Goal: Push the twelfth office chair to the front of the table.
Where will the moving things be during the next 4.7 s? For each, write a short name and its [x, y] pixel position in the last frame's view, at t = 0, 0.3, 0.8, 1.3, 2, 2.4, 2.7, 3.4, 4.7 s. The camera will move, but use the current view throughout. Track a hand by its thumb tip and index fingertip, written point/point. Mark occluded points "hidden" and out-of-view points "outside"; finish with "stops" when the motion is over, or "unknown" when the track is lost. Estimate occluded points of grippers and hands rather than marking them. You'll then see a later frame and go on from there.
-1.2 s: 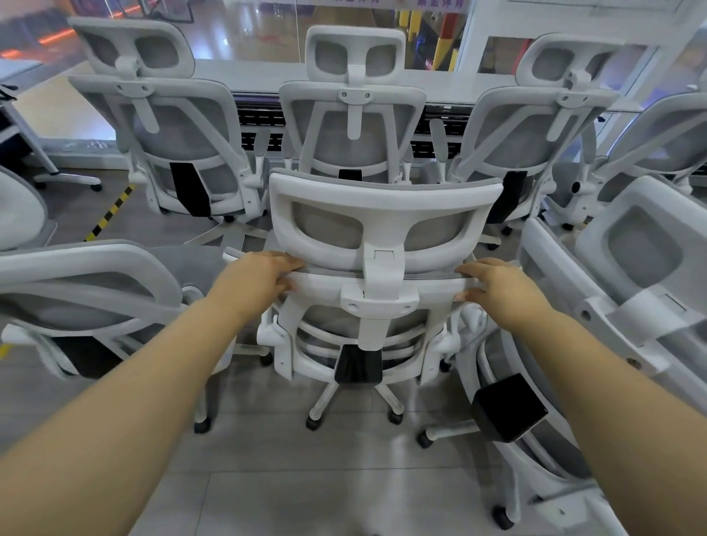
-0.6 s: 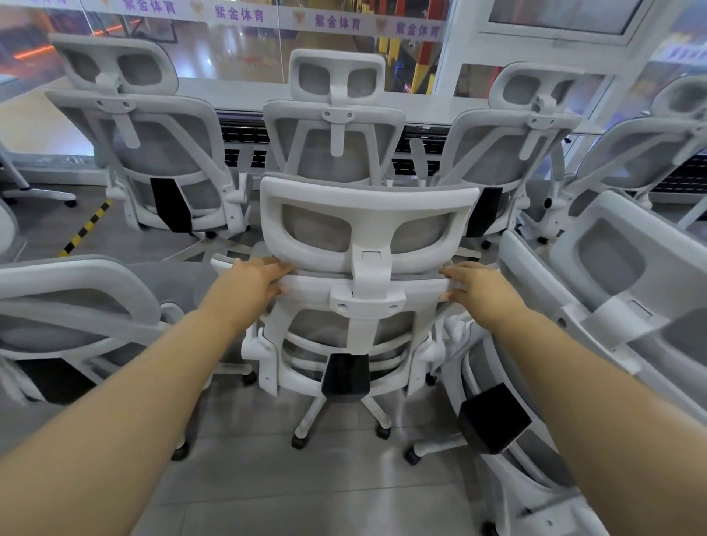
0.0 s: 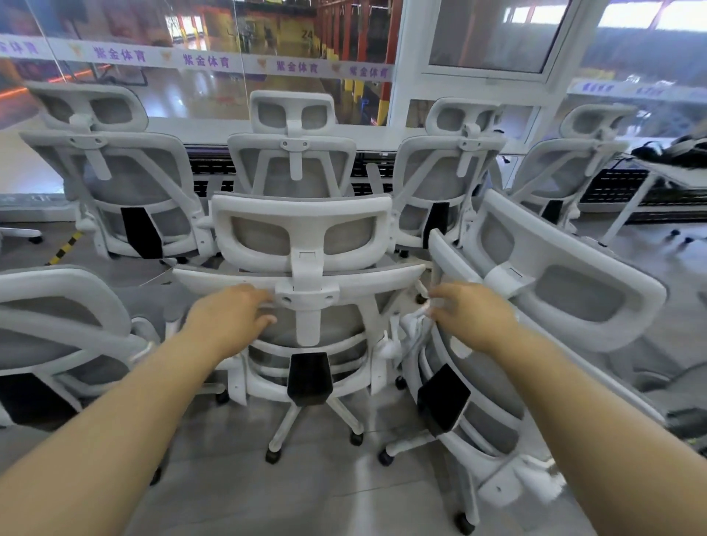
white mesh office chair: [503, 343] [503, 343] [493, 344] [507, 343] [556, 330] [569, 315] [563, 304] [553, 302] [561, 304]
left hand: [276, 310]/[275, 292] [383, 353]/[376, 335] [453, 295]/[467, 273] [485, 264]/[505, 257] [565, 290]/[574, 273] [585, 270]/[578, 255] [587, 263]/[575, 251] [580, 267]/[563, 254] [591, 270]/[572, 253]
right hand: [427, 306]/[426, 291] [524, 366]/[517, 349] [565, 368]/[560, 324] [589, 353]/[581, 313] [704, 326]/[677, 299] outside/[676, 274] [682, 278]/[660, 257] [660, 262]/[638, 250] [673, 268]/[649, 255]

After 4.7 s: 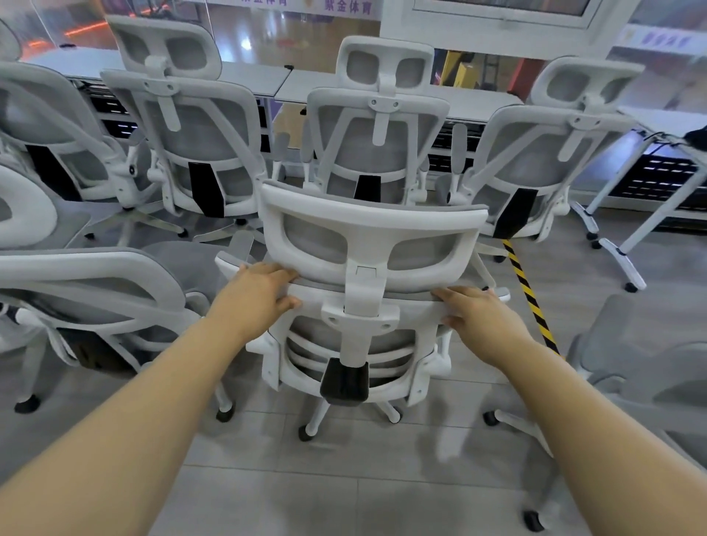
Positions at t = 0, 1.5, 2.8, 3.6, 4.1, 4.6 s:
white mesh office chair: [356, 326] [505, 350] stops
white mesh office chair: [657, 392] outside outside outside outside outside
left hand: [300, 294]/[300, 265] outside outside outside/[704, 326] outside/[704, 321] outside
right hand: [448, 312]/[434, 286] outside outside outside outside outside

